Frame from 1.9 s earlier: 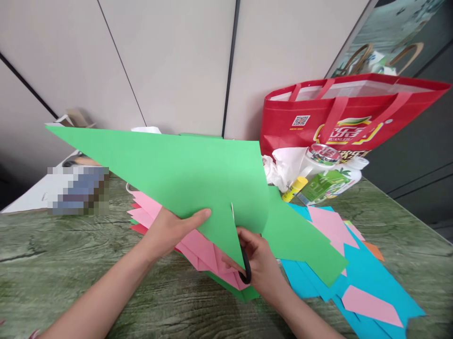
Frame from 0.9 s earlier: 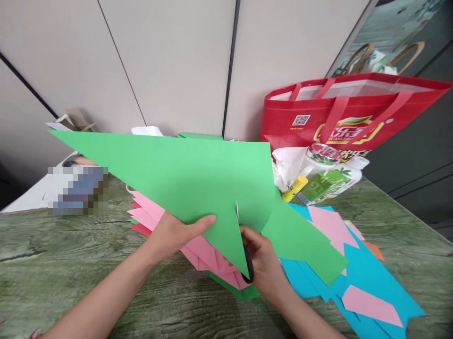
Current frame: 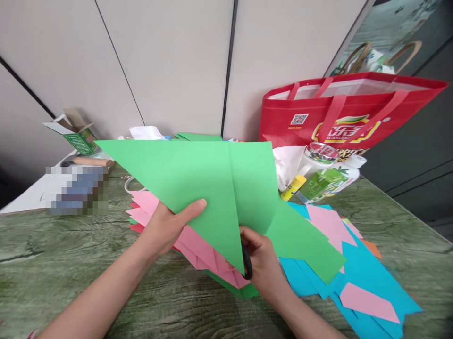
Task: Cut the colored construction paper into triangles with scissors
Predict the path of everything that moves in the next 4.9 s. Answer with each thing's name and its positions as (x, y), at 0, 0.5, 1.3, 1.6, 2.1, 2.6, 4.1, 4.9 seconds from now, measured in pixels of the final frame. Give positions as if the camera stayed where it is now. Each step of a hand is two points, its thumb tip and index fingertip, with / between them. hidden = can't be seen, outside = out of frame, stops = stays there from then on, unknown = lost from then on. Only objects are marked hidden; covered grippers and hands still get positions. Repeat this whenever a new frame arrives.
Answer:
black-handled scissors: (246, 256) (245, 246) (248, 246) (247, 244) (238, 251) (236, 254) (237, 254) (241, 253)
folded green paper triangle: (200, 183) (199, 190) (199, 191) (200, 191) (190, 202) (187, 207) (189, 209) (194, 217)
left hand: (205, 202)/(199, 179) (208, 213)/(200, 186) (209, 213)/(202, 191) (208, 213)/(203, 191) (196, 219)/(189, 192) (193, 231)/(187, 205) (187, 222)/(182, 198) (191, 228)/(187, 206)
right hand: (220, 249)/(222, 243) (221, 249)/(222, 230) (223, 245)/(225, 234) (221, 246)/(225, 235) (217, 253)/(217, 240) (216, 257)/(216, 236) (215, 256)/(216, 242) (218, 256)/(220, 238)

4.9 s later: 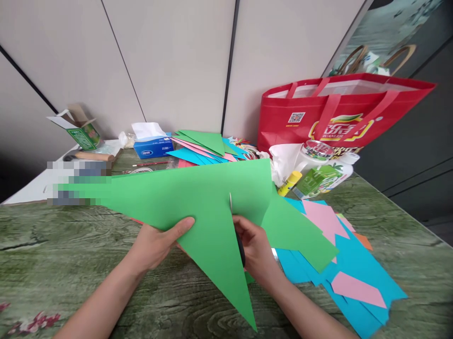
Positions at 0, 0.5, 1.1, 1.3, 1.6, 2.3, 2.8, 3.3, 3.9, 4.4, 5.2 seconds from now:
black-handled scissors: (238, 239) (238, 240) (242, 238) (241, 234) (241, 234) (241, 233) (242, 233) (245, 235) (245, 233) (245, 233) (249, 232)
folded green paper triangle: (194, 207) (193, 207) (200, 215) (201, 214) (201, 215) (201, 215) (201, 215) (205, 223) (204, 223) (204, 223) (208, 228)
left hand: (191, 216)/(188, 198) (191, 217)/(185, 194) (195, 224)/(190, 199) (196, 223)/(190, 199) (197, 223)/(190, 199) (197, 222)/(191, 199) (183, 210)/(185, 192) (189, 219)/(185, 197) (189, 218)/(183, 194) (190, 219)/(184, 195) (193, 225)/(189, 200)
right hand: (216, 241)/(219, 226) (217, 240)/(219, 228) (226, 233)/(227, 216) (221, 235)/(223, 219) (220, 235)/(223, 220) (220, 236)/(224, 224) (223, 233)/(223, 223) (224, 231)/(226, 217) (224, 233)/(226, 219) (225, 232)/(227, 221) (228, 230)/(232, 215)

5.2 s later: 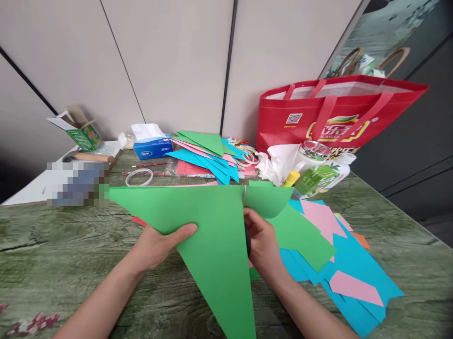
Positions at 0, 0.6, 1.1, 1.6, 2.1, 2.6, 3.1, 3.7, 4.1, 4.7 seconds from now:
black-handled scissors: (247, 232) (247, 229) (247, 229) (247, 229) (235, 227) (261, 213) (258, 214) (268, 212) (250, 213) (254, 211)
folded green paper triangle: (207, 228) (206, 230) (206, 230) (206, 231) (195, 210) (200, 199) (204, 135) (205, 140) stops
green paper offcut strip: (268, 199) (267, 200) (267, 201) (267, 207) (265, 214) (290, 233) (296, 235) stops
folded pink paper sheet: hidden hidden hidden hidden (231, 252) (231, 252) (231, 252) (207, 218) (200, 199) (208, 198)
left hand: (192, 225)/(188, 200) (192, 224)/(190, 201) (191, 224)/(190, 200) (191, 224)/(190, 199) (182, 200)/(186, 195) (189, 192)/(190, 192) (200, 144)/(197, 142) (178, 232)/(199, 218) (182, 207)/(209, 198) (200, 215)/(204, 204)
right hand: (227, 230)/(231, 215) (227, 228)/(230, 220) (226, 229)/(229, 221) (228, 229)/(229, 221) (221, 226)/(223, 221) (251, 205)/(264, 194) (247, 207)/(253, 198) (258, 204)/(270, 195) (240, 206)/(241, 201) (240, 210)/(249, 200)

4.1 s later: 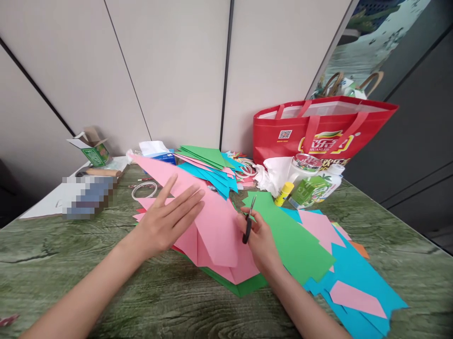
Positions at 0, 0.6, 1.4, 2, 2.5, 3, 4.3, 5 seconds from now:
black-handled scissors: (249, 222) (252, 220) (253, 230) (232, 244) (225, 249) (226, 247) stops
folded pink paper sheet: (202, 209) (209, 208) (194, 182) (169, 151) (170, 153) (175, 158) stops
left hand: (186, 217)/(210, 208) (202, 224)/(205, 214) (224, 209)/(220, 200) (196, 189)/(196, 183) (198, 194)/(199, 189) (202, 198)/(202, 194) stops
right hand: (239, 215)/(240, 211) (239, 219)/(247, 210) (236, 222)/(245, 211) (216, 248)/(219, 229) (212, 259)/(208, 239) (213, 259)/(209, 238) (210, 261)/(212, 242) (211, 253)/(212, 245)

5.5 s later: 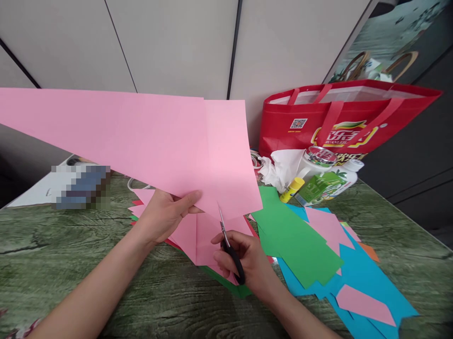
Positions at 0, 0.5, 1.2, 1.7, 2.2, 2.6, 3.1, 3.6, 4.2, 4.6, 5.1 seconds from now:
folded pink paper sheet: (171, 148) (178, 153) (179, 155) (178, 155) (179, 157) (183, 158) (184, 162) stops
left hand: (203, 193)/(202, 189) (208, 198)/(208, 185) (208, 198)/(209, 183) (208, 198)/(208, 184) (208, 197)/(208, 183) (209, 199)/(211, 187) (211, 200)/(210, 185) (212, 202)/(213, 187) stops
right hand: (212, 253)/(213, 247) (210, 260)/(215, 237) (211, 257)/(215, 243) (211, 255)/(215, 245) (211, 257)/(218, 239) (213, 259)/(221, 238) (214, 255)/(221, 237) (214, 253)/(221, 240) stops

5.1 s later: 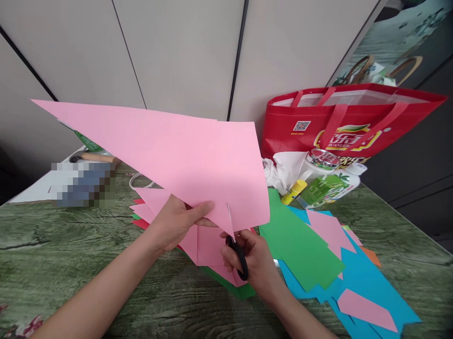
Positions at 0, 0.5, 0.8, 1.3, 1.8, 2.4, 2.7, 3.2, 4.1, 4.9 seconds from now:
black-handled scissors: (236, 245) (236, 246) (237, 245) (239, 244) (239, 245) (240, 248) (239, 246) (241, 247) (231, 253) (241, 247)
folded pink paper sheet: (190, 163) (196, 164) (196, 165) (197, 168) (197, 168) (201, 171) (194, 169) (195, 166) (154, 140) (200, 171)
left hand: (215, 202)/(216, 189) (217, 204)/(218, 193) (218, 206)/(219, 193) (219, 209)/(218, 194) (220, 208)/(219, 194) (218, 207)/(219, 193) (212, 201)/(212, 187) (213, 204)/(215, 200) (190, 185)/(189, 182) (216, 208)/(217, 198)
right hand: (217, 248)/(223, 243) (216, 255)/(224, 243) (218, 258)/(223, 238) (219, 249)/(225, 244) (218, 247)/(225, 246) (219, 247)/(228, 248) (219, 246)/(222, 243) (220, 242)/(221, 237) (230, 273)/(215, 242) (216, 259)/(220, 238)

